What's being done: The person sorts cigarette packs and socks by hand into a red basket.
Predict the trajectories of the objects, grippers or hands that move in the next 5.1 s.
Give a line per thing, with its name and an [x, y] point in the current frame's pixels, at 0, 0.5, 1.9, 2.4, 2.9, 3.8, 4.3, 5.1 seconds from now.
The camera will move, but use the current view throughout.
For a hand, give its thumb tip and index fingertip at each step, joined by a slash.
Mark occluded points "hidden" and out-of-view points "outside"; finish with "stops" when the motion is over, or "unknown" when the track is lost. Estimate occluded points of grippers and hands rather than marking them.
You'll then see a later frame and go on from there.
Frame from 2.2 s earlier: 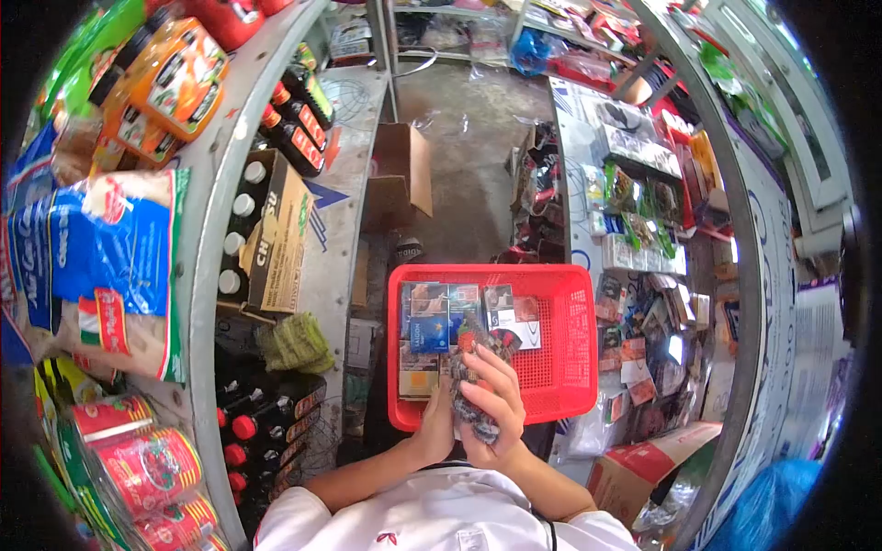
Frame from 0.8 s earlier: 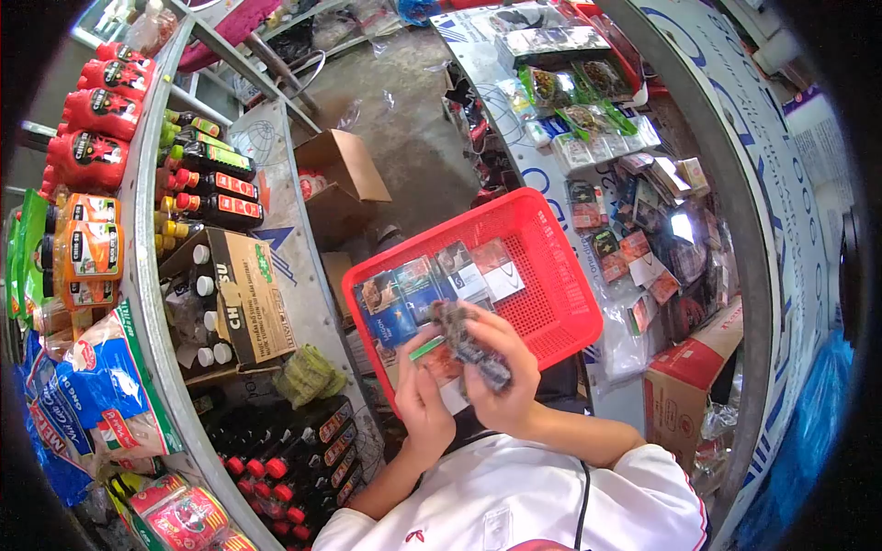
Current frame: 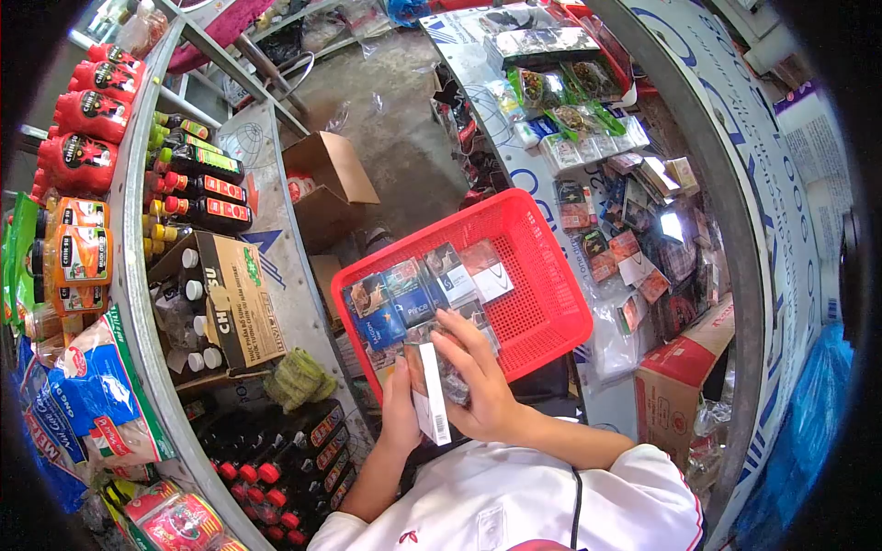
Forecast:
patterned gray and red sock: [452, 375] [424, 330] [439, 402] [440, 399] [467, 376] [469, 371] [474, 322] [497, 368]
white and orange cigarette pack: [429, 393] [429, 378] [485, 267] stops
white and orange cigarette pack: [623, 247] [623, 247] [623, 247] [623, 247] [623, 247] [624, 257] [542, 349] [432, 289]
left hand: [387, 355]/[427, 346] [382, 359]/[411, 356] [396, 374]/[414, 414] [399, 374]/[416, 412] [454, 389]/[452, 398] [441, 357]/[427, 340] [455, 324]/[442, 306] [422, 318]/[414, 249]
right hand: [431, 392]/[433, 336] [466, 431]/[435, 341] [502, 293]/[473, 246] [507, 293]/[471, 243] [475, 415]/[459, 349] [631, 274]/[643, 263] [569, 352]/[560, 300] [493, 406]/[539, 341]

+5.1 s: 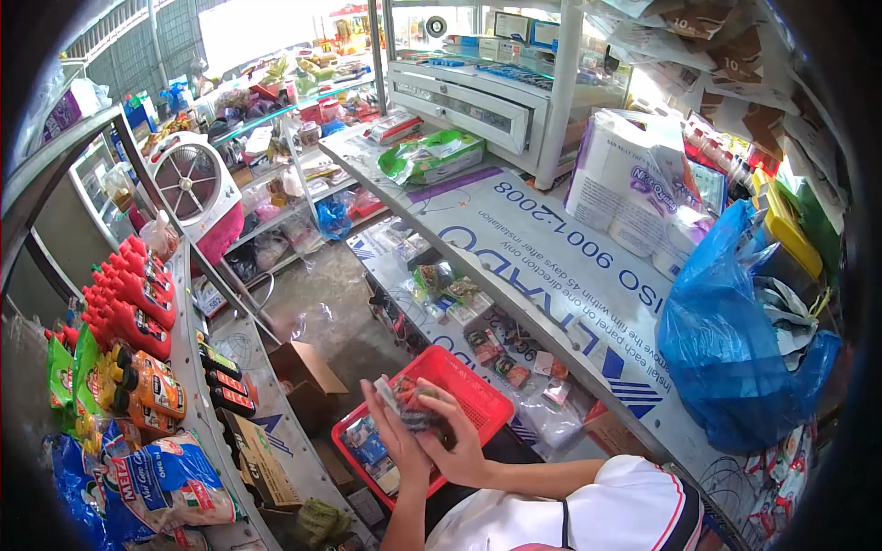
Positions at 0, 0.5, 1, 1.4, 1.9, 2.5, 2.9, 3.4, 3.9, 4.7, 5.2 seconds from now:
patterned gray and red sock: [416, 406] [418, 434] [415, 408] [401, 422] [408, 403] [425, 398] [418, 417] [398, 413] [403, 417] [438, 434] [469, 398]
white and orange cigarette pack: [390, 404] [399, 411] [398, 440] [405, 440] [414, 440] [424, 440] [415, 449] [405, 459] [393, 453] [399, 442] [434, 416]
left hand: [385, 406]/[375, 383] [378, 426]/[405, 398] [398, 445]/[407, 420] [391, 460]/[404, 440] [407, 456]/[412, 440] [421, 447]/[428, 437] [404, 439]/[406, 428] [387, 448]/[394, 429] [366, 446]/[386, 417] [358, 443]/[372, 429] [429, 426]/[408, 412]
right hand: [424, 427]/[426, 389] [417, 457]/[406, 430] [417, 432]/[396, 404] [413, 444]/[388, 424] [413, 428]/[391, 411] [431, 414]/[416, 388] [422, 433]/[418, 399] [410, 437]/[393, 410] [414, 441]/[395, 420] [427, 440]/[422, 433] [453, 397]/[453, 395]

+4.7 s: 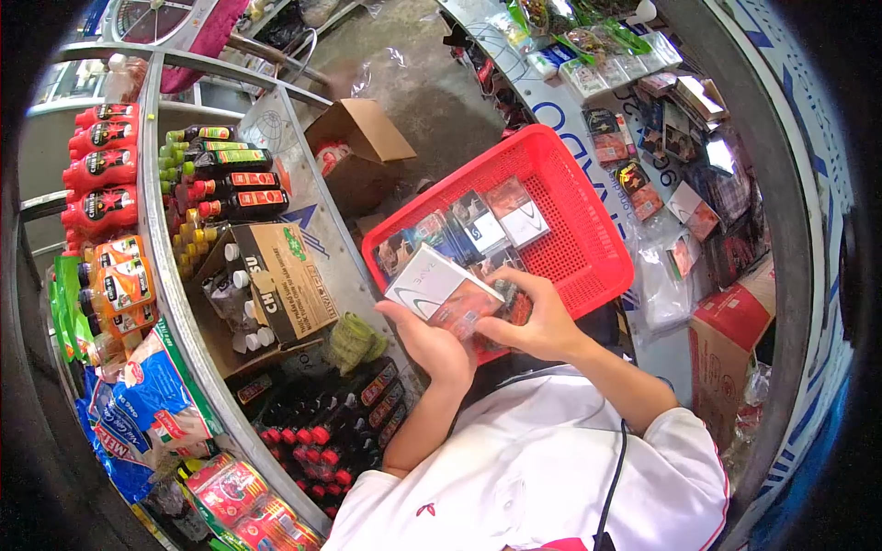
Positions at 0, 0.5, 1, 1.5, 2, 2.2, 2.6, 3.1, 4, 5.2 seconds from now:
patterned gray and red sock: [507, 306] [578, 256] [563, 280] [563, 260] [538, 226] [537, 220] [541, 228] [549, 270] [693, 239] [536, 341]
white and orange cigarette pack: [444, 295] [507, 264] [501, 254] [497, 244] [476, 223] [477, 219] [478, 219] [485, 212] stops
white and orange cigarette pack: [693, 211] [693, 211] [693, 211] [693, 211] [693, 211] [693, 211] [693, 211] [693, 211] [689, 208] [500, 356]
left hand: [373, 305]/[407, 263] [496, 288]/[466, 251] [516, 271]/[505, 244] [498, 284]/[469, 240] [356, 298]/[349, 263] [356, 298]/[349, 264] [359, 304]/[350, 267] [371, 302]/[362, 263] [463, 310]/[474, 264] [487, 324]/[518, 296]
right hand: [484, 319]/[481, 293] [550, 248]/[552, 237] [553, 303]/[547, 208] [563, 276]/[536, 188] [550, 227]/[505, 181] [549, 223]/[505, 173] [555, 232]/[518, 177] [561, 281]/[553, 262] [684, 224]/[698, 207] [545, 360]/[506, 334]

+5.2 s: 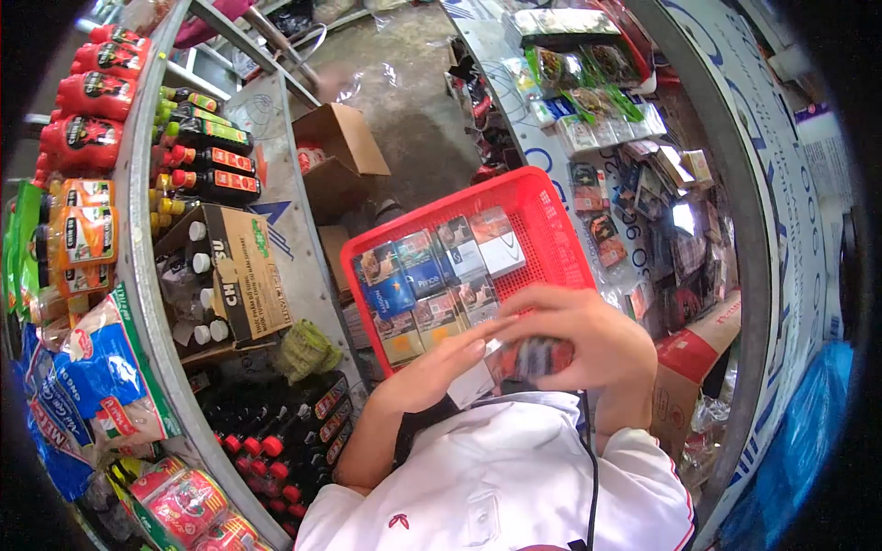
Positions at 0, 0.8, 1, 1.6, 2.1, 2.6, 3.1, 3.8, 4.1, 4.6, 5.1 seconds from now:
patterned gray and red sock: [535, 357] [467, 336] [500, 277] [498, 284] [453, 307] [470, 302] [504, 265] [448, 336] [453, 314] [447, 320] [450, 341]
white and orange cigarette pack: [475, 376] [457, 287] [485, 339] [470, 317] [452, 348] [451, 337] [493, 334] [401, 297] [423, 350] [423, 342] [411, 301]
left hand: [484, 340]/[507, 318] [452, 326]/[445, 288] [474, 335]/[465, 299] [465, 329]/[467, 296] [444, 330]/[450, 299] [419, 327]/[438, 298] [496, 347]/[484, 304] [370, 301]/[401, 246] [388, 342]/[434, 282] [384, 330]/[422, 272] [369, 308]/[430, 263]
right hand: [539, 375]/[509, 348] [468, 343]/[459, 308] [489, 292]/[490, 243] [480, 308]/[488, 263] [450, 339]/[444, 290] [460, 326]/[464, 281] [514, 273]/[503, 228] [449, 351]/[449, 299] [455, 343]/[447, 287] [444, 354]/[439, 301] [440, 372]/[434, 328]

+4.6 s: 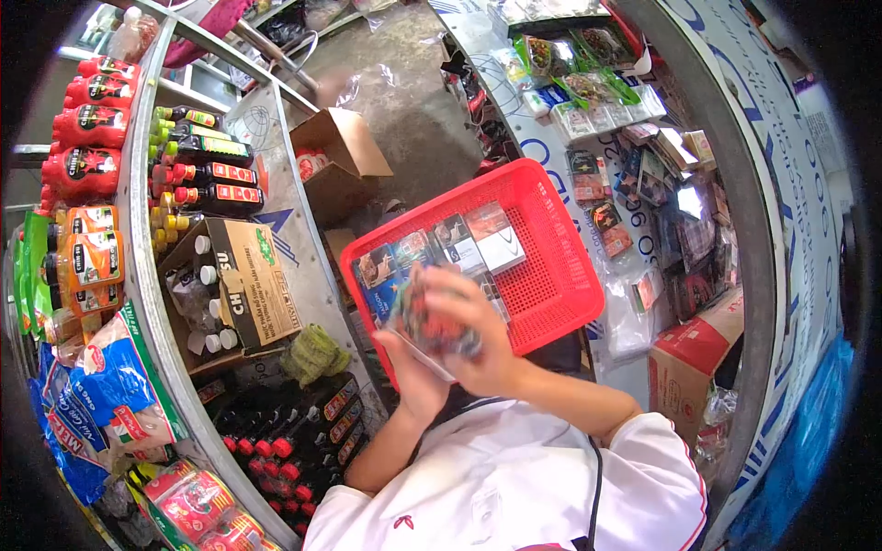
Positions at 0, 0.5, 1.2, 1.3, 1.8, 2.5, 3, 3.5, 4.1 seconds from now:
patterned gray and red sock: [436, 321] [440, 342] [425, 329] [427, 316] [413, 316] [468, 288] [446, 302] [419, 316] [438, 321]
white and orange cigarette pack: [413, 344] [400, 304] [412, 344] [413, 350] [405, 350] [424, 333] [443, 357] [424, 344] [402, 327]
left hand: [372, 334]/[413, 273] [360, 312]/[420, 264] [385, 325]/[432, 273] [363, 326]/[412, 272] [352, 331]/[394, 282] [371, 355]/[409, 289] [395, 332]/[445, 306] [362, 307]/[401, 272] [382, 287]/[393, 262]
right hand: [437, 355]/[425, 304] [433, 373]/[421, 331] [434, 357]/[415, 312] [435, 353]/[418, 306] [421, 353]/[399, 304] [472, 303]/[474, 245] [442, 316]/[429, 282] [432, 368]/[417, 334] [453, 355]/[441, 316]

